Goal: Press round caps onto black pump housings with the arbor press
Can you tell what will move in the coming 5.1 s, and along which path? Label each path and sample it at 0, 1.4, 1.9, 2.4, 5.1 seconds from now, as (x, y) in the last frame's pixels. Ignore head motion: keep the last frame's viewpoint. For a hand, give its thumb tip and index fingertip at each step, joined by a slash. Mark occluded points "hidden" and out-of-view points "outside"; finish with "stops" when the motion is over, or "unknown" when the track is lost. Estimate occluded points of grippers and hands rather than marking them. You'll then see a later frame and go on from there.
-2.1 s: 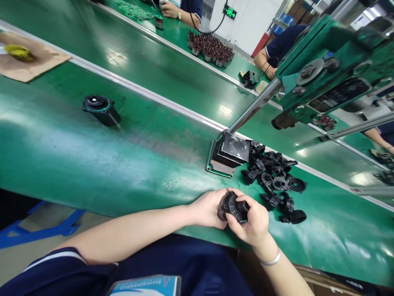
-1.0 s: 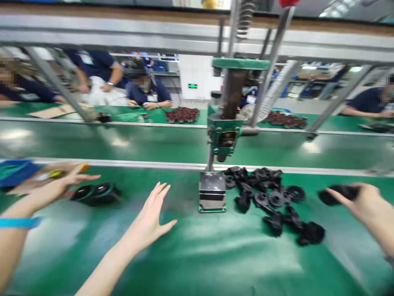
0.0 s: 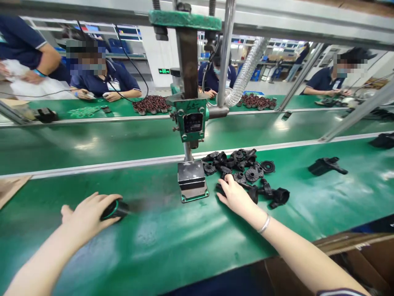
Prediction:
black pump housing: (114, 210) (197, 221) (196, 222) (196, 222) (225, 217)
round black cap with spout: (224, 188) (206, 215) (205, 216) (205, 217) (226, 212)
left hand: (122, 209)/(126, 201) (204, 233)/(197, 206) (204, 232)/(196, 206) (204, 232)/(196, 206) (226, 216)/(230, 202)
right hand: (219, 193)/(219, 182) (198, 217)/(203, 211) (197, 220)/(202, 213) (197, 222)/(203, 214) (227, 220)/(222, 207)

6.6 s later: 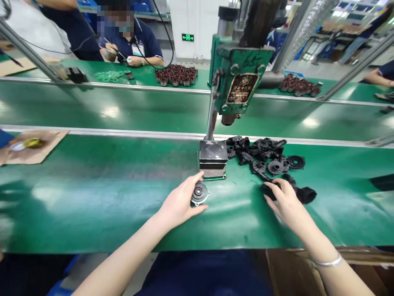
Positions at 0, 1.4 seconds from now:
black pump housing: (199, 194) (207, 199)
round black cap with spout: (271, 190) (212, 192)
left hand: (205, 205)/(203, 173) (216, 209)/(211, 185)
right hand: (265, 196)/(265, 183) (210, 197)/(214, 187)

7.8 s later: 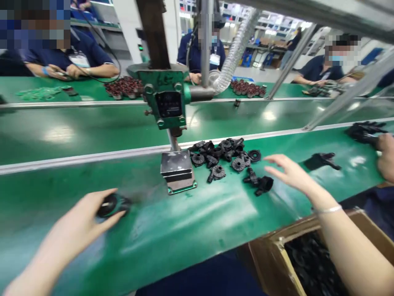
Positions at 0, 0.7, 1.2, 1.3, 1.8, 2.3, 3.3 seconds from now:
black pump housing: (113, 206) (166, 214) (172, 210) (171, 211) (160, 213) stops
round black cap with spout: (252, 177) (223, 206) (216, 201) (205, 198) (178, 207) stops
left hand: (132, 210)/(129, 193) (183, 225)/(176, 198) (191, 224)/(181, 197) stops
right hand: (269, 168)/(270, 157) (223, 212)/(221, 199) (214, 204)/(221, 199) (204, 199)/(212, 195) (180, 211)/(188, 203) stops

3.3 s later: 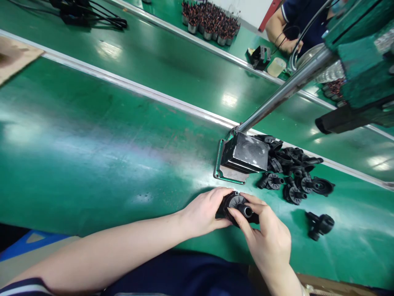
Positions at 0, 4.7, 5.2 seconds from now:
black pump housing: (227, 207) (276, 150) (243, 229)
round black cap with spout: (239, 207) (301, 146) (257, 233)
left hand: (231, 223)/(235, 193) (287, 172)/(287, 132) (237, 223)/(250, 211)

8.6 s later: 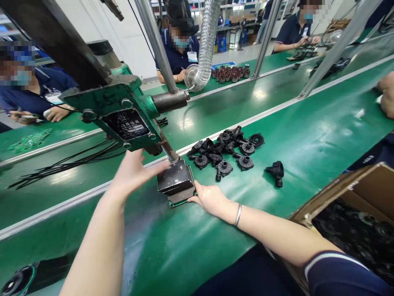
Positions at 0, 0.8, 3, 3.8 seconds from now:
black pump housing: (34, 275) (34, 275) (134, 238) (200, 220)
round black cap with spout: (275, 173) (275, 173) hidden (189, 222)
dark metal spacer block: (173, 176) (175, 175) (180, 172) (180, 172)
left hand: (172, 162)/(163, 149) (179, 183)/(173, 160) (141, 256)/(132, 229) (214, 232)/(198, 201)

